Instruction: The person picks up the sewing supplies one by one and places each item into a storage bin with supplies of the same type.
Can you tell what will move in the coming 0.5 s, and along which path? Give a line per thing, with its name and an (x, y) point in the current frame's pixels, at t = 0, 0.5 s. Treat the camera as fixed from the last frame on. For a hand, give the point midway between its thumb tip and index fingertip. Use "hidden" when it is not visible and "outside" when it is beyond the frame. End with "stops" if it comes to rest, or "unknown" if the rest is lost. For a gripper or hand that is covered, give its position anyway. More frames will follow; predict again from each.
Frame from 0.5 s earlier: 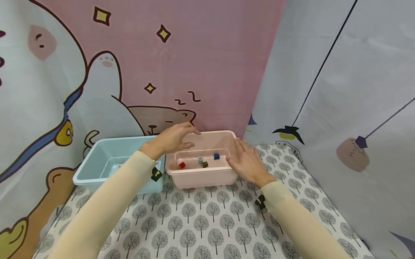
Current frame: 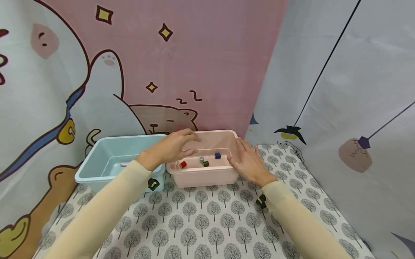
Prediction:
left hand: (203, 146) (198, 156)

